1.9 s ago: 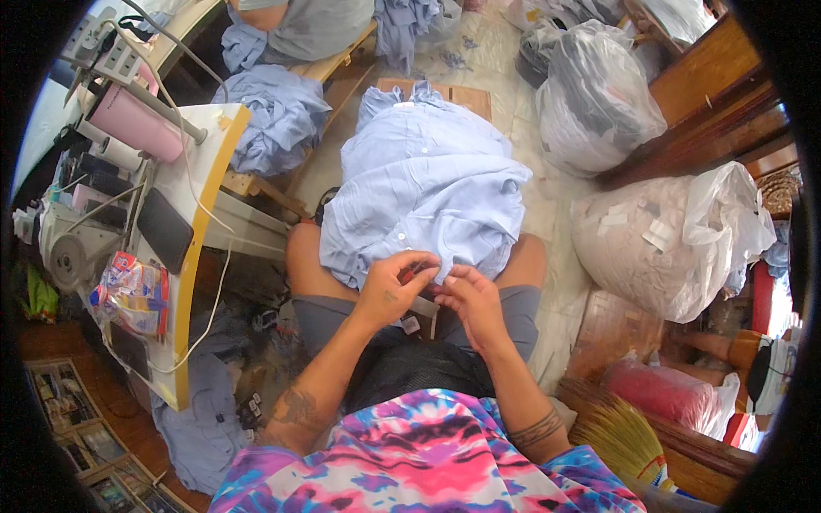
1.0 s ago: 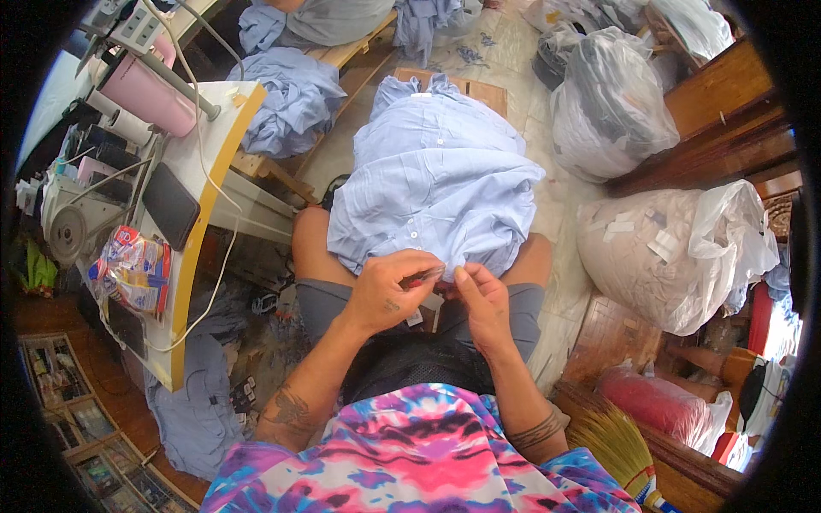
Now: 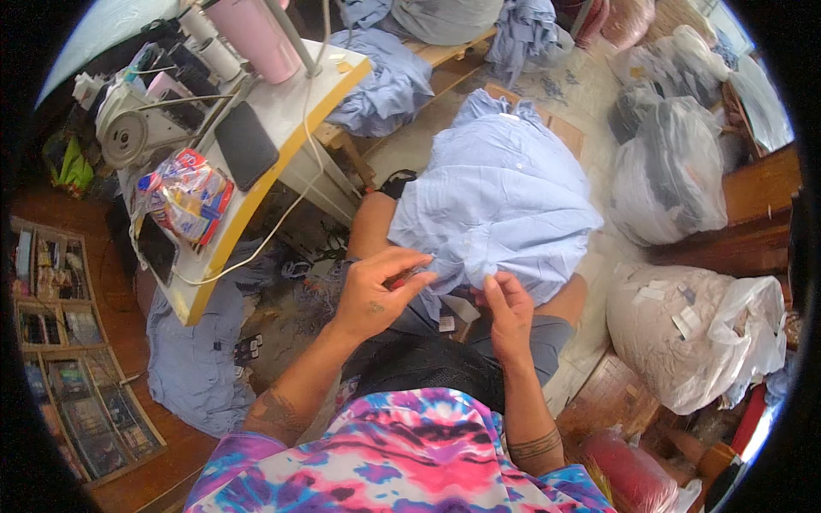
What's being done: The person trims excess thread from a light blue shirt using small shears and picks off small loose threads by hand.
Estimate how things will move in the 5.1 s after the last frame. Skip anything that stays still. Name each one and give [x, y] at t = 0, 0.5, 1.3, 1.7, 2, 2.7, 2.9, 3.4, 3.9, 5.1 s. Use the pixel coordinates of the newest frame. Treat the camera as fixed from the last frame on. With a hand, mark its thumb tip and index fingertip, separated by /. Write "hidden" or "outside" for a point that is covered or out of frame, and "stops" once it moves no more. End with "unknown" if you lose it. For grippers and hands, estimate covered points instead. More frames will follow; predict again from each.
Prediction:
light blue button-up shirt: [498, 212] [495, 207] [488, 206] [494, 207] [516, 209] [531, 213] [532, 217] [529, 218] stops
small red thread shears: [404, 277] [445, 272] [213, 279] [219, 292] [456, 302] [458, 292] [454, 305] [484, 315] [493, 310] [493, 309]
left hand: [430, 277]/[428, 259] [473, 278]/[471, 273] [215, 271]/[207, 261] [249, 270]/[243, 262] [480, 301]/[480, 282] [490, 300]/[495, 297] [485, 317]/[493, 296] [481, 328]/[496, 300] [484, 316]/[487, 306] [485, 315]/[482, 306]
right hand: [490, 281]/[482, 278] [494, 286]/[484, 282] [505, 272]/[501, 275] [502, 278]/[493, 280] [512, 285]/[501, 287] [494, 317]/[504, 305] [501, 319]/[510, 306] [506, 319]/[513, 304] [504, 333]/[503, 317] [501, 337]/[499, 323]

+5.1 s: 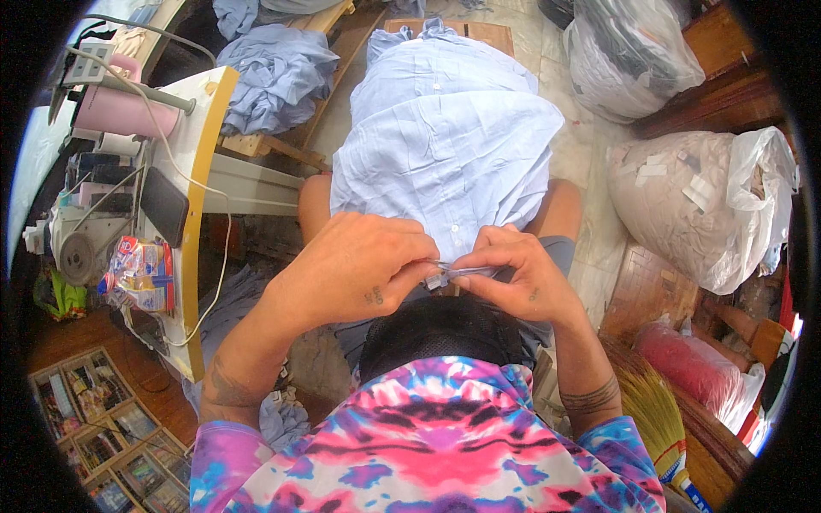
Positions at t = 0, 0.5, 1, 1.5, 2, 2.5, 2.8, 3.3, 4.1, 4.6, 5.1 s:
small red thread shears: [436, 264] [438, 268] [439, 260] [421, 257] [430, 241] [415, 242] [406, 245] [421, 240] [421, 226] [433, 233] [423, 232]
left hand: [428, 275]/[424, 264] [427, 277]/[424, 268] [437, 274]/[428, 266] [441, 256]/[439, 260] [438, 240]/[445, 242] [435, 244]/[435, 233] [440, 253]/[435, 239] [450, 234]/[448, 230] [446, 228]/[444, 218] [453, 229]/[448, 215] [446, 230]/[443, 210]
right hand: [466, 288]/[457, 274] [465, 288]/[457, 275] [463, 281]/[459, 270] [459, 264]/[457, 254] [461, 255]/[459, 234] [485, 251]/[470, 233] [477, 251]/[465, 229] [467, 250]/[467, 229] [480, 229]/[472, 222] [468, 235]/[468, 225] [479, 218]/[468, 216]

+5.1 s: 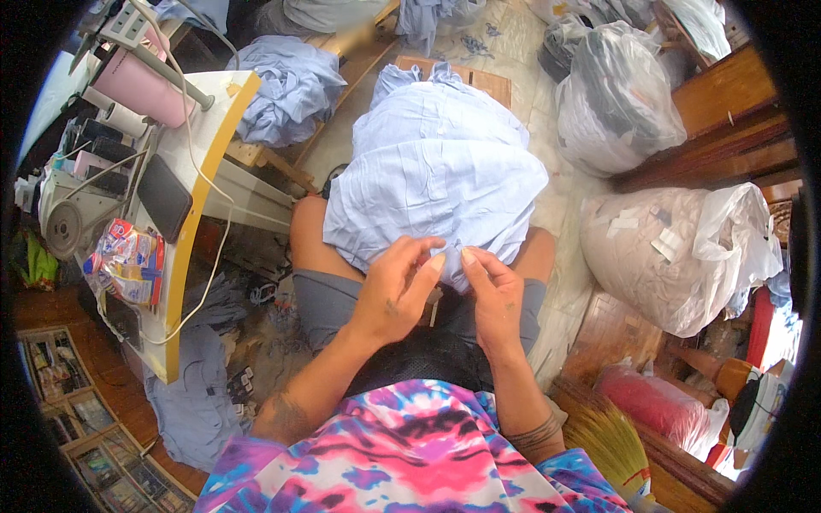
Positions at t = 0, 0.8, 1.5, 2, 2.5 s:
light blue button-up shirt: [434, 182] [437, 162] [435, 173] stops
small red thread shears: [416, 265] [427, 260] [417, 230] [406, 239] [419, 265]
left hand: [438, 266]/[436, 247] [437, 263]/[435, 243] [436, 226]/[425, 236] [434, 238]/[431, 240] [431, 261]/[429, 244]
right hand: [467, 258]/[456, 255] [451, 266]/[450, 258] [453, 253]/[451, 254] [460, 249]/[450, 249] [453, 250]/[445, 243]

